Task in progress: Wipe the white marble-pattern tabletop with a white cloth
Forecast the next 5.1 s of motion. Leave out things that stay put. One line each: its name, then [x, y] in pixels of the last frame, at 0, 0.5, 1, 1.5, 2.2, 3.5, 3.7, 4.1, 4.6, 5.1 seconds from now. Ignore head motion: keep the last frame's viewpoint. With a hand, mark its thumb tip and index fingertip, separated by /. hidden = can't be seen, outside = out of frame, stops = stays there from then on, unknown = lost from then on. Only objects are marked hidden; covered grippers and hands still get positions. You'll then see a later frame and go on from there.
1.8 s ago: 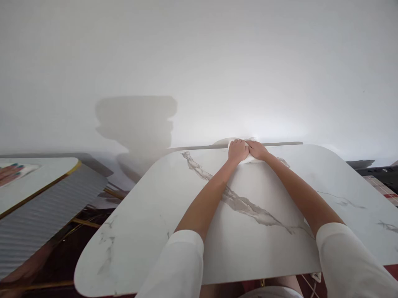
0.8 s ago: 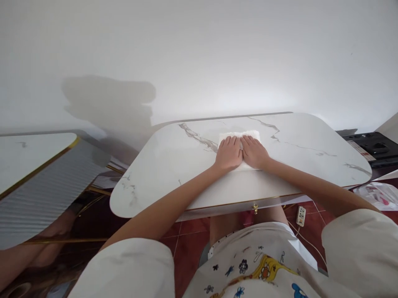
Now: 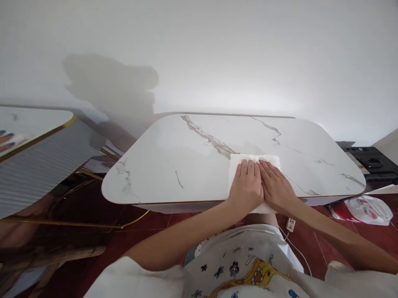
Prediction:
white folded cloth: [254, 182] [249, 138] [241, 121] [247, 121] [251, 134] [261, 163] [255, 146] [249, 126] [248, 122] [254, 121]
left hand: [258, 180]/[257, 163] [248, 134]/[249, 133] [241, 118]/[241, 118] [248, 115]/[247, 116] [251, 132]/[252, 128] [263, 161]/[261, 150] [257, 142]/[257, 137] [251, 122]/[252, 121] [251, 117]/[250, 117] [256, 119]/[257, 118]
right hand: [259, 181]/[252, 162] [250, 136]/[246, 129] [244, 118]/[239, 116] [250, 116]/[245, 115] [254, 131]/[250, 124] [263, 159]/[257, 148] [258, 141]/[253, 134] [252, 122]/[248, 119] [252, 118]/[248, 115] [258, 119]/[255, 115]

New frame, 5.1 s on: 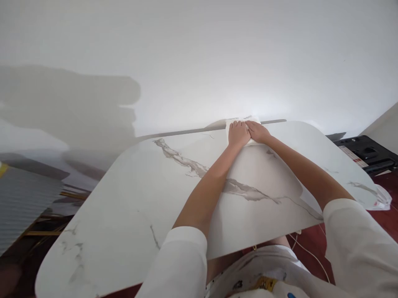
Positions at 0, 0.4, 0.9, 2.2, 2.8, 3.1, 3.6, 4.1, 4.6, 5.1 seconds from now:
white folded cloth: [244, 131] [246, 149] [251, 197] [239, 134] [246, 130] [247, 130] [251, 135] [256, 165] [275, 209] [293, 188]
left hand: [246, 129]/[246, 127] [250, 146]/[249, 140] [253, 196]/[251, 177] [237, 131]/[241, 129] [248, 124]/[246, 124] [249, 124]/[248, 124] [253, 132]/[253, 129] [262, 163]/[259, 157] [283, 212]/[278, 184] [301, 186]/[296, 165]
right hand: [247, 128]/[244, 123] [251, 144]/[246, 136] [257, 194]/[251, 175] [242, 130]/[239, 125] [249, 123]/[243, 123] [251, 123]/[246, 123] [255, 132]/[250, 125] [261, 161]/[254, 150] [284, 207]/[271, 185] [299, 182]/[287, 165]

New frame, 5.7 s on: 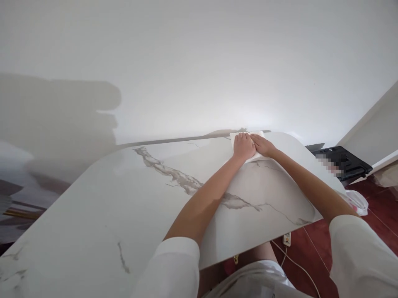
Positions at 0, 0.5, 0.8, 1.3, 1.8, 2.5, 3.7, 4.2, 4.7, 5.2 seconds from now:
white folded cloth: [249, 147] [245, 141] [251, 139] [256, 151] [262, 188] [284, 202] [252, 140] [259, 138] [269, 160] [278, 193]
left hand: [251, 143]/[248, 138] [249, 137]/[245, 134] [254, 135]/[250, 133] [260, 149]/[256, 144] [266, 187]/[259, 171] [291, 204]/[283, 180] [256, 137]/[254, 136] [263, 136]/[261, 133] [276, 160]/[272, 151] [286, 195]/[280, 176]
right hand: [252, 143]/[247, 136] [250, 137]/[245, 132] [255, 135]/[250, 130] [260, 148]/[255, 141] [267, 184]/[260, 168] [289, 198]/[278, 178] [256, 136]/[251, 131] [263, 135]/[258, 130] [274, 158]/[267, 149] [283, 191]/[273, 174]

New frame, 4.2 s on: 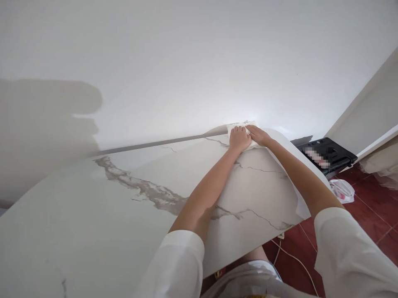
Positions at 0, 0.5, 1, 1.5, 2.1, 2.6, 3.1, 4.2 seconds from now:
white folded cloth: [244, 135] [254, 159] [263, 195] [278, 201] [250, 150] [241, 137] [250, 135] [290, 195]
left hand: [247, 133]/[245, 130] [260, 159]/[257, 149] [270, 197]/[264, 177] [289, 204]/[279, 182] [257, 149]/[255, 142] [245, 135]/[245, 131] [256, 135]/[253, 129] [302, 198]/[288, 176]
right hand: [248, 132]/[244, 127] [259, 156]/[253, 147] [267, 193]/[257, 174] [284, 197]/[271, 178] [255, 148]/[249, 139] [246, 134]/[240, 129] [255, 134]/[250, 128] [298, 194]/[284, 175]

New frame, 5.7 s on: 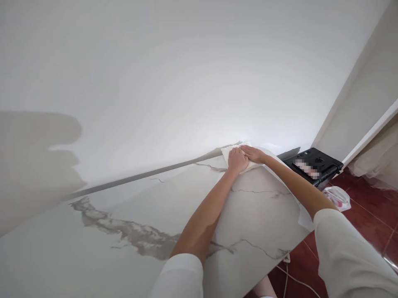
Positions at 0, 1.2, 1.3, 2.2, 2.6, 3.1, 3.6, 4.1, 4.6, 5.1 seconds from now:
white folded cloth: [240, 157] [276, 168] [278, 171] [229, 266] outside outside outside [41, 225] [63, 212] [70, 219]
left hand: [243, 154]/[239, 148] [282, 166]/[275, 157] [286, 170]/[278, 161] [231, 273]/[230, 234] outside outside outside/[0, 253] [16, 229]/[39, 210] [47, 214]/[60, 200] [54, 223]/[72, 204]
right hand: [242, 153]/[237, 148] [281, 166]/[272, 157] [285, 169]/[276, 160] [232, 259]/[228, 227] outside outside outside/[10, 245] [19, 225]/[41, 206] [50, 211]/[69, 195] [57, 221]/[81, 198]

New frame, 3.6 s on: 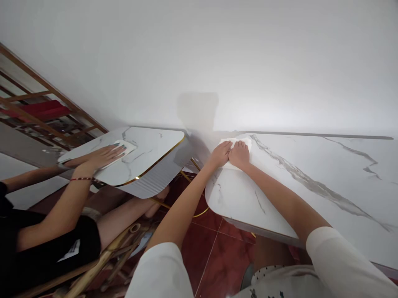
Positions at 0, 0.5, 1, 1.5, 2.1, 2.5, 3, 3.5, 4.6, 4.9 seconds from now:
white folded cloth: [234, 154] [239, 140] [245, 138] [249, 142] [239, 166] [229, 193] [242, 188] [255, 150] [263, 140] [264, 150]
left hand: [229, 151]/[233, 144] [235, 137]/[238, 134] [243, 136]/[244, 132] [246, 141]/[249, 136] [237, 166]/[242, 156] [225, 192]/[232, 177] [241, 186]/[245, 172] [251, 148]/[255, 141] [262, 138]/[265, 134] [262, 148]/[264, 141]
right hand: [232, 149]/[237, 142] [238, 136]/[240, 132] [245, 135]/[248, 131] [249, 140]/[253, 134] [239, 165]/[245, 154] [227, 191]/[235, 174] [244, 186]/[249, 171] [254, 147]/[258, 139] [265, 138]/[267, 131] [264, 148]/[266, 139]

